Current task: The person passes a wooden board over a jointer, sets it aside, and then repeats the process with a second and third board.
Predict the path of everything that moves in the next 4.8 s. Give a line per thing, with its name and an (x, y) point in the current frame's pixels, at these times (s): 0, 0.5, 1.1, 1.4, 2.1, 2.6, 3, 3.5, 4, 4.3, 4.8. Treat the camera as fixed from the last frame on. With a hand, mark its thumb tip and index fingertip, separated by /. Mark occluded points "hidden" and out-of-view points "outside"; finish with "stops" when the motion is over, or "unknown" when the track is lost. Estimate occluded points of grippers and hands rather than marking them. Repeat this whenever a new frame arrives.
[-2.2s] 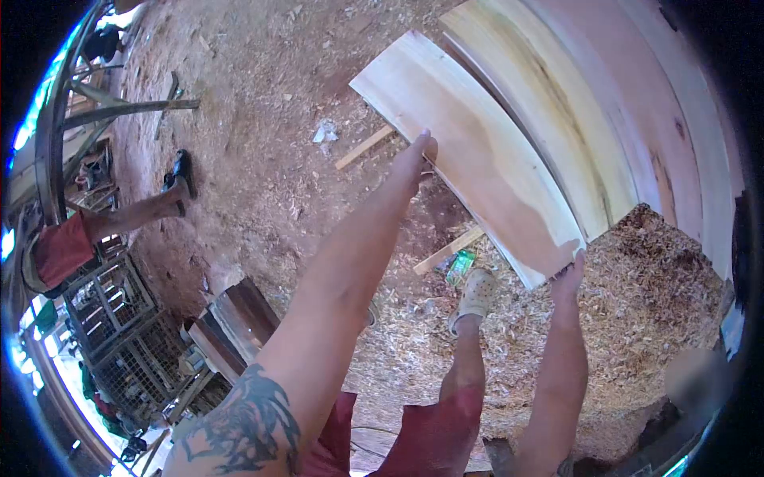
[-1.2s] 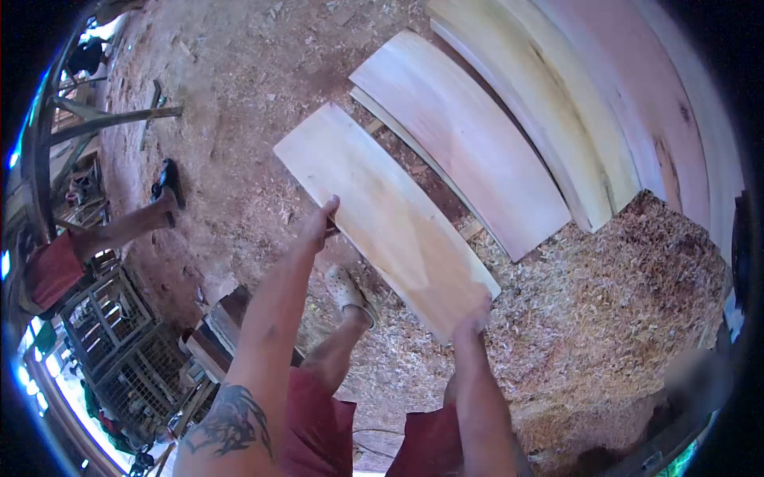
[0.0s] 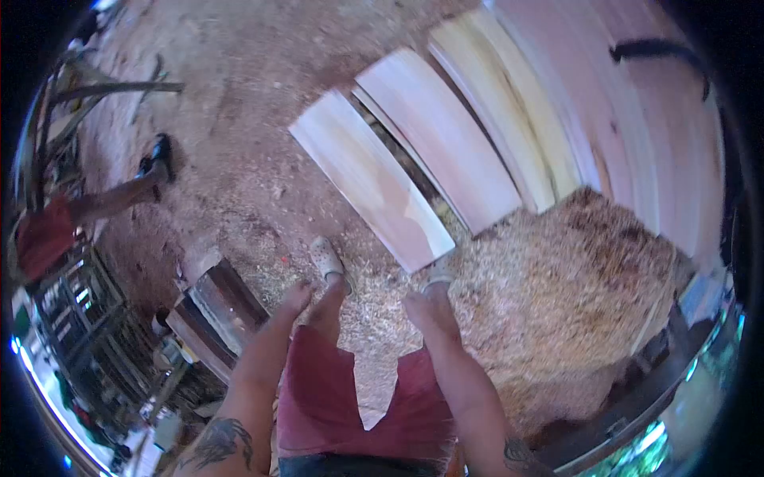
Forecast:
dark weathered wooden board: (229, 304) (229, 304) (229, 304) (229, 304) (229, 304) (229, 304) (259, 324) (248, 336) (236, 354) (236, 344) (236, 358)
left hand: (313, 285)/(309, 285) (346, 432)/(343, 430) (312, 446)/(318, 440) (306, 465)/(312, 460) (306, 447)/(315, 444) (304, 402)/(310, 396) (286, 386)/(297, 375) (286, 394)/(297, 383) (271, 413)/(282, 406) (267, 398)/(277, 391) (271, 416)/(279, 408)
right hand: (413, 293)/(419, 293) (538, 277)/(538, 266) (340, 414)/(346, 405) (269, 432)/(271, 422) (221, 348)/(224, 342) (212, 279)/(221, 268) (212, 294)/(219, 288) (194, 319)/(199, 311) (182, 339)/(188, 330) (197, 324)/(204, 315) (194, 344)/(199, 335)

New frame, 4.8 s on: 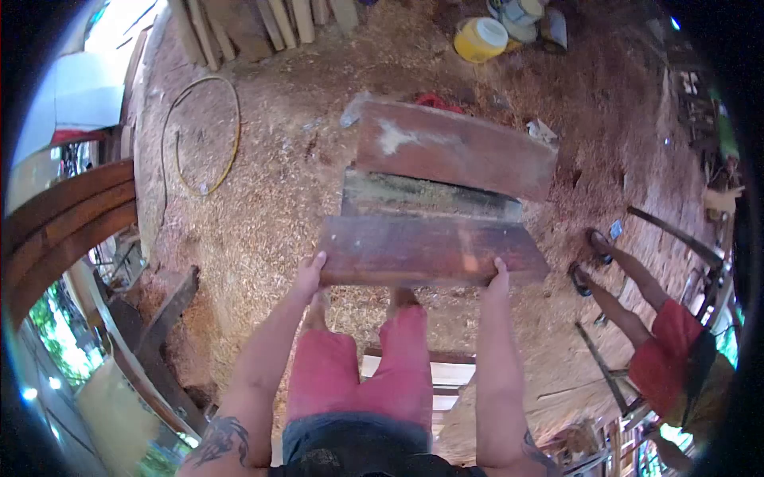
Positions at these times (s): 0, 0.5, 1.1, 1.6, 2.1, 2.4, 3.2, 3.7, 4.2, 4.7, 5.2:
dark weathered wooden board: (427, 250) (297, 356) (153, 361) (94, 319) (90, 323) (91, 317) (82, 298) (95, 302) (95, 324) (109, 338) (109, 358)
left hand: (322, 252)/(323, 253) (221, 377)/(237, 375) (157, 405)/(168, 401) (117, 370)/(122, 362) (106, 357)/(111, 350) (110, 348)/(114, 343) (100, 330)/(101, 335) (89, 311)/(94, 320) (96, 329)/(103, 340) (106, 346)/(112, 359) (113, 359)/(120, 370)
right hand: (495, 256)/(491, 254) (386, 327)/(382, 316) (146, 301)/(157, 293) (75, 256)/(81, 257) (67, 275)/(72, 271) (70, 279)/(79, 278) (80, 234)/(82, 234) (78, 239)/(82, 231) (81, 278)/(84, 270) (96, 284)/(98, 278) (99, 332)/(100, 336)

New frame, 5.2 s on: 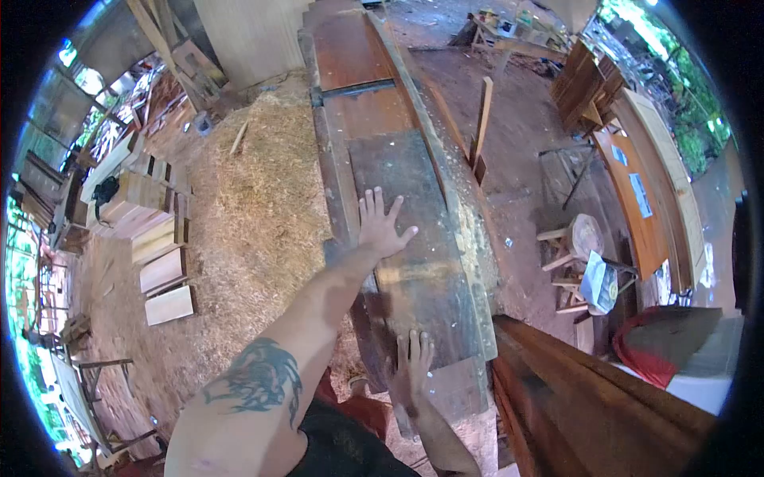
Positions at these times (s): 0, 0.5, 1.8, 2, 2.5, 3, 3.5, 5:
dark weathered wooden board: (412, 244) (388, 176) (375, 126) (375, 125) (376, 107) (366, 85) (350, 62) (319, 39)
left hand: (414, 229)/(398, 195) (394, 163)/(379, 138) (380, 118)/(368, 99) (380, 114)/(368, 95) unknown
right hand: (390, 359)/(400, 339) (376, 275)/(382, 261) (364, 206)/(369, 194) (362, 199)/(368, 188) (357, 175)/(363, 163) (346, 132)/(353, 125) (340, 103)/(346, 97) (313, 59)/(321, 52)

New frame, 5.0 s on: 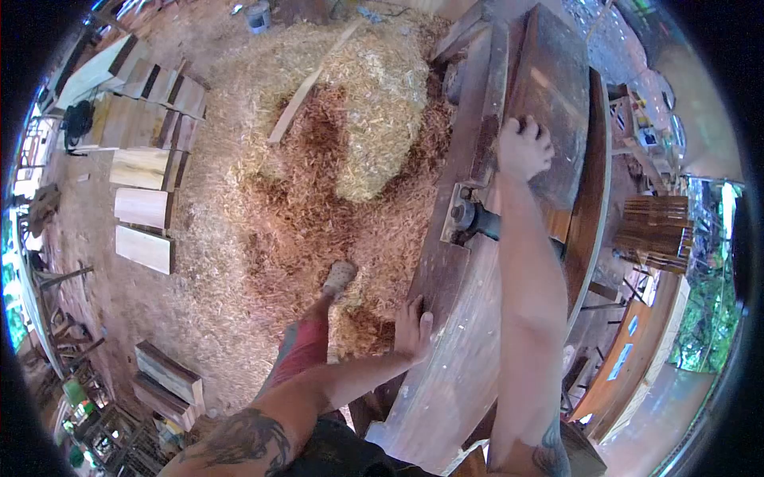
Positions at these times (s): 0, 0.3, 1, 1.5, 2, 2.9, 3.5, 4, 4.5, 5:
dark weathered wooden board: (549, 98) (527, 81) (494, 128) (480, 135) (489, 131) (524, 79) (538, 73) (562, 56) (588, 67) (547, 88)
left hand: (428, 313)/(418, 295) (429, 313)/(418, 295) (435, 303)/(440, 295) (395, 164)/(396, 152) (413, 289)/(414, 284) (193, 183)/(187, 185) (423, 105)/(413, 120) (513, 92)/(474, 85) (490, 177)/(481, 111) (216, 294)/(208, 275)
right hand: (514, 122)/(530, 117) (468, 95)/(500, 86) (478, 96)/(495, 86) (464, 104)/(481, 95) (472, 98)/(485, 91) (493, 98)/(507, 88) (541, 157)/(560, 160) (542, 182)/(562, 178) (482, 96)/(537, 143) (493, 127)/(540, 161)

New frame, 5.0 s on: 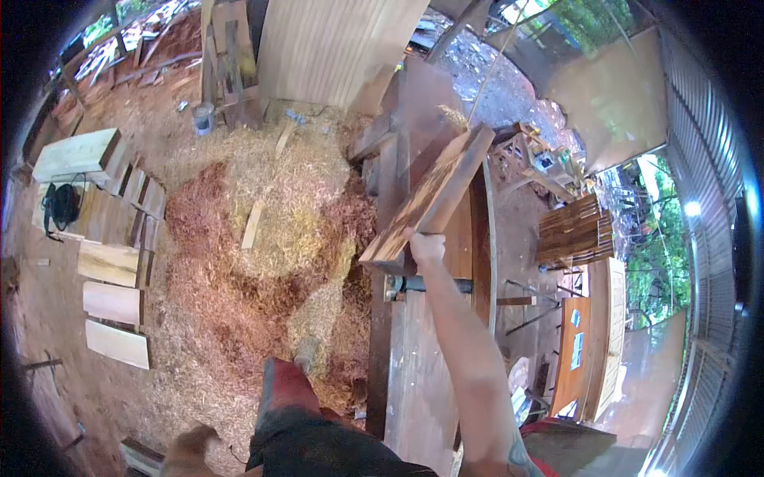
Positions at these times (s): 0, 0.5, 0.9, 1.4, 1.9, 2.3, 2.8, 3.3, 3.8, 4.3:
dark weathered wooden board: (432, 197) (437, 248) (428, 395) outside outside outside (440, 464) (447, 453) stops
left hand: (234, 368)/(220, 356) (258, 344)/(247, 338) (394, 297)/(365, 270) (452, 447)/(442, 430) (407, 455)/(399, 437) outside/(410, 475) (437, 454)/(449, 429) (456, 446)/(461, 421) stops
right hand: (404, 230)/(434, 239) (408, 333)/(444, 318) (422, 475)/(444, 455) outside outside outside outside outside stops

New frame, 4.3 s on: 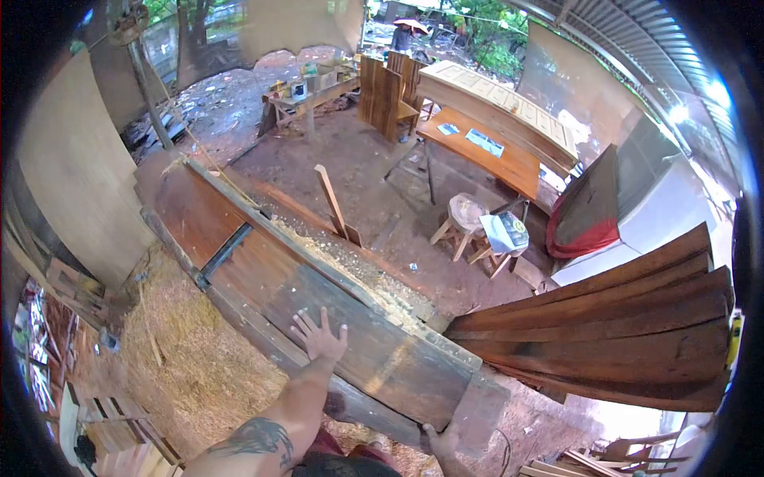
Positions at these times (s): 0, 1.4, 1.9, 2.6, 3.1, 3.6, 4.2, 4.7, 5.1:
dark weathered wooden board: (361, 343) (316, 315) (276, 285) (265, 276) (254, 268) (241, 260) (230, 248) (216, 241) (204, 237)
left hand: (344, 327)/(321, 308) (309, 300)/(290, 282) (275, 273)/(258, 258) (263, 263)/(247, 248) (252, 254)/(238, 240) (240, 243)/(228, 231) (227, 231)/(216, 220) (208, 300)/(201, 304) (235, 324)/(234, 329)
right hand: (424, 428)/(450, 419) (365, 394)/(364, 372) (319, 361)/(317, 341) (302, 348)/(301, 328) (287, 337)/(287, 317) (272, 324)/(272, 304) (251, 304)/(253, 285) (235, 288)/(237, 271) (224, 277)/(227, 260)

